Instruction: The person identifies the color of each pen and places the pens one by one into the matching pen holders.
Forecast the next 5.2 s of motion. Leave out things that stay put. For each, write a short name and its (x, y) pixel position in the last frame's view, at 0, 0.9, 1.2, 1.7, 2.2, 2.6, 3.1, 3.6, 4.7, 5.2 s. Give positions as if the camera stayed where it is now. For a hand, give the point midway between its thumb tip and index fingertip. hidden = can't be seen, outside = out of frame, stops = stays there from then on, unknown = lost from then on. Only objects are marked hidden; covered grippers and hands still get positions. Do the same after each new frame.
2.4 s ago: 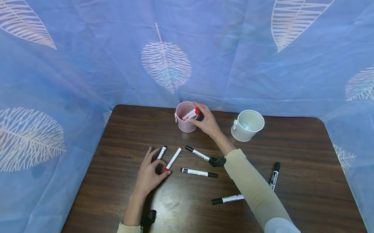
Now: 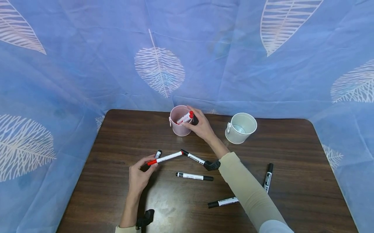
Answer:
red-capped marker: (165, 158) (162, 145) (161, 140) (161, 132) (163, 123) (163, 121) (164, 114) (167, 112) (178, 117) (178, 117)
left hand: (161, 161) (158, 148) (156, 143) (156, 135) (159, 124) (159, 122) (159, 115) (162, 113) (168, 110) (167, 116)

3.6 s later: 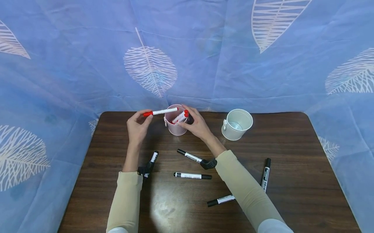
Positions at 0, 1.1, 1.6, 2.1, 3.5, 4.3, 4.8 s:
red-capped marker: (161, 112) (172, 116) stops
left hand: (156, 113) (162, 110) (161, 116) (159, 119) (156, 129) (155, 138) (152, 143)
right hand: (184, 114) (184, 115) (186, 115) (191, 113) (212, 107) (228, 109) (236, 110)

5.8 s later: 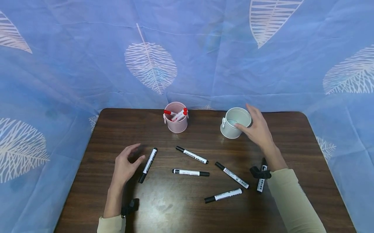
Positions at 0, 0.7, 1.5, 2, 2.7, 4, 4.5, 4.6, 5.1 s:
black-capped marker: (148, 165) (148, 165) (149, 164) (150, 163) (152, 163) (157, 152) (160, 149) (161, 148) (166, 140)
left hand: (146, 151) (147, 161) (152, 167) (151, 171) (151, 166) (157, 154) (159, 150) (160, 149) (165, 141)

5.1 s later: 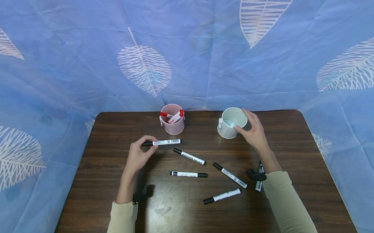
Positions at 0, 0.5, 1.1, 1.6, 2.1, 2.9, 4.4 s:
black-capped marker: (162, 142) (171, 136) (180, 130) (187, 126) (192, 125) (199, 119) (217, 112)
left hand: (161, 143) (170, 137) (179, 131) (187, 127) (192, 125) (199, 119) (216, 111)

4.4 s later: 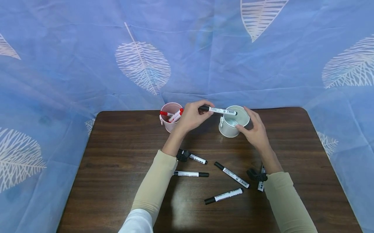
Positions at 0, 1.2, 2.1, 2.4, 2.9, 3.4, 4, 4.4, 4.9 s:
black-capped marker: (218, 111) (227, 113) (231, 120) stops
left hand: (217, 110) (227, 111) (233, 114) (232, 113) (224, 118) (216, 125) (208, 134) (203, 139) (201, 144)

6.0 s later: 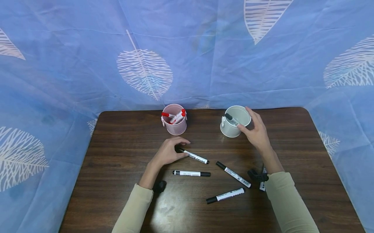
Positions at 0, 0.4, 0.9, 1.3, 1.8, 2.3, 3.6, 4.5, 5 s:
black-capped marker: (193, 155) (193, 155) (193, 155) (193, 155) (193, 154) (192, 150) (191, 143) (199, 138) (204, 131)
left hand: (193, 149) (192, 150) (190, 152) (190, 153) (191, 152) (190, 148) (193, 143) (202, 137) (205, 132)

